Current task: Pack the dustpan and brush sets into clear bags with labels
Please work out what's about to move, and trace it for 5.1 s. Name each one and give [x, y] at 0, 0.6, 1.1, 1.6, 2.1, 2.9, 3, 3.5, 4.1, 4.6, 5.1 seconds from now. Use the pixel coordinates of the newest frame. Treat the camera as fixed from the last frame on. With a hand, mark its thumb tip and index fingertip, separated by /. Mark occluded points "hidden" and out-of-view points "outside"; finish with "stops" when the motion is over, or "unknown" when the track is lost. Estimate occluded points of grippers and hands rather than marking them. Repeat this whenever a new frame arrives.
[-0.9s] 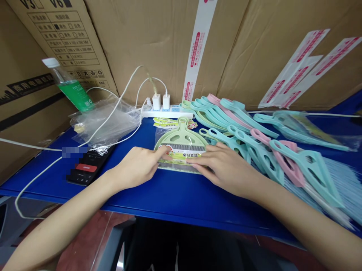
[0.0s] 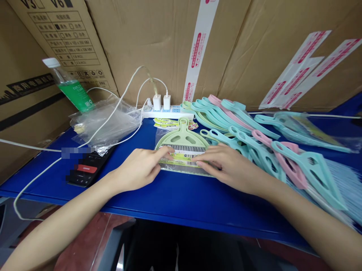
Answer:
left hand: [156, 162]/[173, 153] [156, 162]/[171, 156] [155, 163]/[168, 160] [152, 164]/[169, 160] [154, 163]/[169, 158] [154, 159]/[168, 153] [154, 159]/[168, 153] [157, 161]/[171, 157] [156, 165]/[173, 160] [155, 164]/[172, 159] [145, 157]/[162, 156]
right hand: [197, 160]/[193, 170] [189, 168]/[180, 163] [192, 164]/[187, 166] [200, 163]/[202, 172] [201, 161]/[201, 173] [203, 159]/[204, 171] [203, 159]/[204, 170] [202, 158]/[201, 167] [199, 160]/[220, 177] [205, 160]/[223, 176] [207, 159]/[220, 174]

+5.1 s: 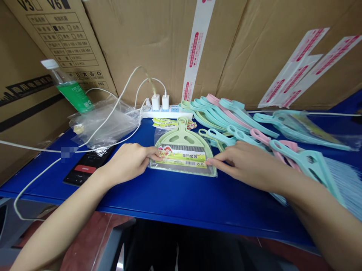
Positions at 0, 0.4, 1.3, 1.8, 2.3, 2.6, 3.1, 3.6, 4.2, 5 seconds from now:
left hand: [144, 157]/[160, 156] [143, 157]/[153, 156] [146, 154]/[156, 156] [148, 154]/[157, 155] [157, 163]/[176, 154] [155, 162]/[170, 152] [148, 156]/[156, 150] [144, 155]/[149, 155] [147, 155]/[157, 154] [147, 153]/[157, 153]
right hand: [205, 159]/[218, 173] [206, 160]/[220, 175] [205, 156]/[217, 172] [205, 155]/[207, 167] [193, 164]/[185, 163] [183, 171]/[175, 162] [185, 170]/[175, 162] [185, 170]/[176, 161] [187, 170]/[175, 162] [191, 167]/[183, 169]

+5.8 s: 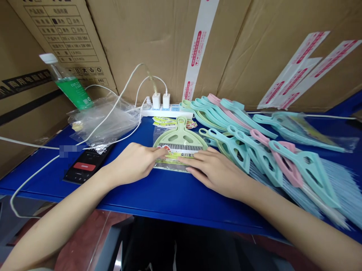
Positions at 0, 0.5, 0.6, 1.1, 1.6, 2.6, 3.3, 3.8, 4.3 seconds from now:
left hand: [151, 157]/[165, 156] [145, 153]/[157, 150] [144, 153]/[155, 151] [148, 153]/[158, 154] [156, 159]/[174, 155] [143, 153]/[154, 151] [148, 149]/[155, 150] [147, 149]/[153, 153] [155, 157]/[166, 160]
right hand: [187, 166]/[176, 160] [187, 167]/[176, 161] [188, 166]/[177, 161] [189, 166]/[176, 162] [189, 167]/[177, 161] [189, 166]/[176, 163] [190, 167]/[176, 162] [190, 166]/[181, 163] [190, 166]/[182, 165]

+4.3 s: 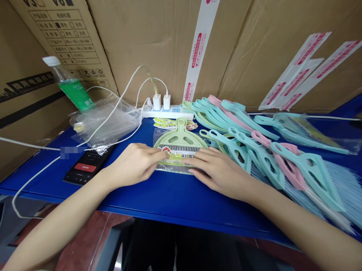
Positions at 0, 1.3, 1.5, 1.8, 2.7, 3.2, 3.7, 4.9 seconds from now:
green dustpan and brush set in labeled clear bag: [180, 148] [179, 148] [179, 148] [181, 148] [181, 149] [181, 149] [181, 149] [181, 158]
left hand: [156, 158]/[166, 161] [157, 168]/[167, 170] [158, 167]/[169, 169] [159, 164]/[169, 165] [153, 154]/[162, 154] [147, 146]/[152, 146] [145, 147]/[157, 140] [157, 149]/[161, 147]
right hand: [190, 168]/[182, 166] [192, 164]/[182, 162] [194, 160]/[187, 160] [196, 160]/[186, 158] [196, 163]/[190, 161] [202, 152]/[196, 148] [202, 149]/[199, 142] [205, 150]/[195, 148]

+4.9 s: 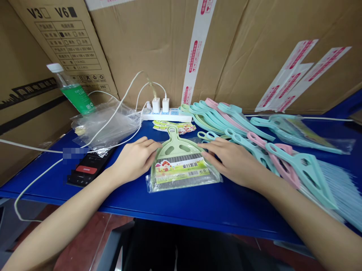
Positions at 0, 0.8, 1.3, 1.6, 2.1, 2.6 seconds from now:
green dustpan and brush set in labeled clear bag: [179, 160] [180, 162] [179, 162] [179, 160] [178, 167] [178, 171]
right hand: [202, 152]/[193, 150] [202, 151]/[191, 151] [200, 152]/[188, 149] [199, 153]/[186, 145] [196, 154]/[184, 147] [197, 153]/[186, 141]

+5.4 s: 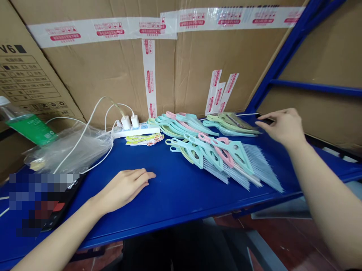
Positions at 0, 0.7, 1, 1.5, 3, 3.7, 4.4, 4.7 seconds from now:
light blue dustpan: [195, 123] [195, 123] [195, 123] [203, 121] [173, 131] [158, 152] [153, 169] [153, 173]
light blue hand brush: [245, 157] [244, 155] [246, 153] [242, 151] [230, 146] [222, 145] [220, 148] [213, 145]
left hand: [147, 181]/[155, 179] [151, 180]/[158, 178] [161, 179]/[165, 179] [198, 127]/[201, 127] [164, 144]/[165, 148] [144, 173]/[151, 177] [136, 186]/[136, 200] [138, 194]/[130, 207]
right hand: [250, 114]/[254, 123] [232, 154]/[224, 150] [235, 152]/[227, 150] [234, 155]/[226, 149] [212, 167]/[205, 143] [203, 167]/[196, 141] [208, 146]/[195, 137] [197, 148]/[185, 138]

